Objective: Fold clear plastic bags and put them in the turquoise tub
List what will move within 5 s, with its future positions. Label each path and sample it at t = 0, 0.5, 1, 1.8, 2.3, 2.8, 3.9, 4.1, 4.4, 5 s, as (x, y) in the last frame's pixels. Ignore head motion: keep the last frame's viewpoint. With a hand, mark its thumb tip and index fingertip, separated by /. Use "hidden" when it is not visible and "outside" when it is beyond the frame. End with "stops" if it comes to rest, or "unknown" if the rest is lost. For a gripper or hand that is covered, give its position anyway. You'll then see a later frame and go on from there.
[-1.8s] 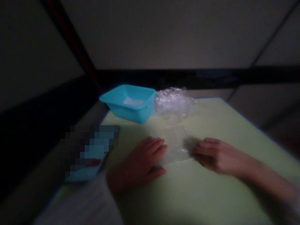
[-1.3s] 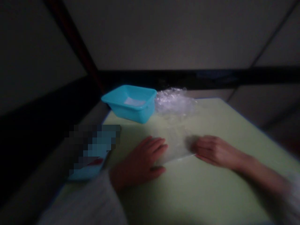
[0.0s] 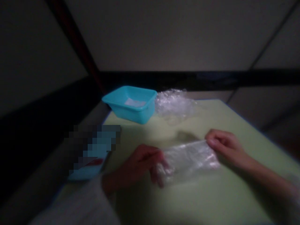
clear plastic bag: (187, 162) (179, 165) (179, 165) (179, 165) (179, 165) (180, 164) (179, 163) (179, 163) stops
left hand: (166, 156)/(165, 170) (160, 145)/(158, 152) (159, 146)/(159, 153) (158, 148)/(157, 150) (159, 146)/(158, 147) (157, 143)/(157, 142) (155, 139)/(156, 143) (157, 141)/(156, 144) (157, 142)/(155, 140) (155, 142)/(152, 134)
right hand: (205, 141)/(209, 149) (190, 139)/(194, 147) (190, 140)/(195, 146) (191, 139)/(196, 147) (191, 138)/(196, 146) (192, 138)/(197, 145) (192, 137)/(196, 144) (192, 137)/(196, 145) (192, 137)/(196, 145) (190, 139)/(196, 147)

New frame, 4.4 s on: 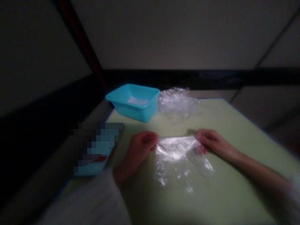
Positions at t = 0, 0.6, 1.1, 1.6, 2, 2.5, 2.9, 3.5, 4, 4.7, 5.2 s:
clear plastic bag: (181, 162) (179, 162) (182, 160) (183, 161) (184, 163) (180, 166) (181, 168) (180, 160) (175, 154) (176, 153) (174, 152)
left hand: (159, 140)/(158, 138) (158, 140)/(155, 133) (155, 137)/(152, 131) (169, 165)/(177, 156) (164, 156)/(172, 147) (159, 148)/(165, 138) (156, 146)/(161, 139) (154, 143)/(159, 136) (156, 143)/(160, 137) (176, 161)/(174, 138) (168, 161)/(166, 136)
right hand: (195, 136)/(199, 144) (193, 138)/(199, 146) (200, 140)/(207, 146) (199, 140)/(201, 144) (206, 151)/(208, 153) (209, 167)/(207, 167) (205, 172)/(182, 137) (202, 171)/(186, 134) (192, 168)/(185, 131) (183, 174)/(179, 138) (184, 174)/(180, 137)

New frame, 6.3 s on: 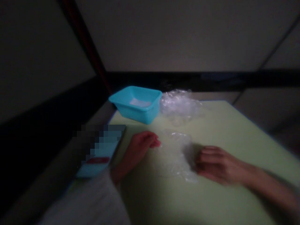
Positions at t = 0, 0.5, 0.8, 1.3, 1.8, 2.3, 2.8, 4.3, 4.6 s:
clear plastic bag: (174, 155) (174, 155) (174, 155) (174, 154) (174, 153) (174, 154) (174, 153) (176, 139) (176, 138)
left hand: (156, 137)/(157, 140) (158, 140)/(159, 145) (158, 140)/(159, 145) (159, 140)/(159, 145) (159, 140)/(159, 145) (159, 141)/(160, 144) (156, 138)/(157, 142) (155, 137)/(156, 134) (152, 134)/(153, 130)
right hand: (200, 175)/(202, 176) (198, 182)/(201, 185) (198, 181)/(200, 185) (199, 180)/(201, 184) (204, 181)/(198, 181) (201, 171)/(195, 171) (198, 163)/(191, 160) (195, 141)/(195, 135) (195, 141)/(195, 135)

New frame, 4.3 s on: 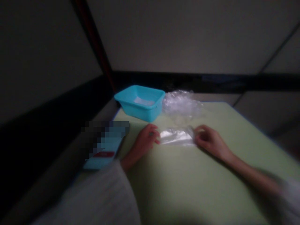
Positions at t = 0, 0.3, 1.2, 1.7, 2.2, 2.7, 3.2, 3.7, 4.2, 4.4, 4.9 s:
clear plastic bag: (177, 137) (177, 136) (171, 137) stops
left hand: (157, 135)/(158, 131) (155, 132)/(155, 128) (175, 158)/(182, 142) (182, 176)/(186, 148) (181, 180)/(185, 151) stops
right hand: (195, 139)/(195, 134) (195, 139)/(196, 134) (196, 157)/(188, 151) (193, 158)/(187, 149) (194, 156)/(187, 149) (194, 156)/(188, 149) (193, 159)/(186, 151) (189, 176)/(178, 159) (196, 162)/(187, 152) (197, 158)/(188, 148) (196, 156)/(189, 149)

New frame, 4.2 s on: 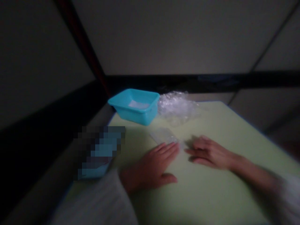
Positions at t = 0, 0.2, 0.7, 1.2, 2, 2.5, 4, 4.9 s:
clear plastic bag: (167, 140) (168, 140) (167, 140) (167, 140) (166, 139) (169, 143) (167, 146) (175, 153)
left hand: (178, 184)/(182, 152) (178, 184)/(182, 152) (178, 186)/(182, 154) (178, 187)/(183, 154) (179, 172)/(181, 146) (164, 146)/(165, 132) (156, 144)/(158, 144) (165, 156)/(171, 152)
right hand: (193, 164)/(184, 154) (194, 159)/(185, 150) (193, 158)/(186, 151) (193, 160)/(183, 147) (192, 159)/(182, 149) (191, 158)/(183, 149) (185, 157)/(189, 161) (191, 170)/(185, 167)

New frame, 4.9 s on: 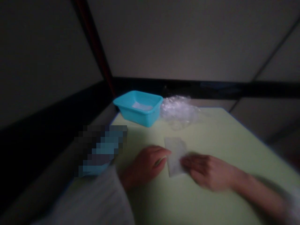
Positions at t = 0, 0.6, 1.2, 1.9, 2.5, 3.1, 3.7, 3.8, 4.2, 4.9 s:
clear plastic bag: (176, 156) (180, 158) (181, 155) (181, 149) (178, 150) (179, 153) (179, 153) (180, 153) (179, 151) (180, 151)
left hand: (165, 158)/(172, 155) (167, 169)/(176, 163) (171, 163)/(175, 166) (170, 154)/(170, 142) (169, 153)/(168, 140) (177, 165)/(179, 146) (179, 168)/(179, 147) (179, 169)/(180, 148) (178, 174)/(185, 153) (172, 171)/(177, 148)
right hand: (191, 175)/(185, 171) (196, 174)/(193, 178) (192, 168)/(188, 165) (191, 144)/(192, 139) (180, 173)/(176, 145) (179, 171)/(177, 144) (179, 173)/(176, 144) (179, 173)/(176, 145) (182, 173)/(178, 144) (189, 165)/(185, 159)

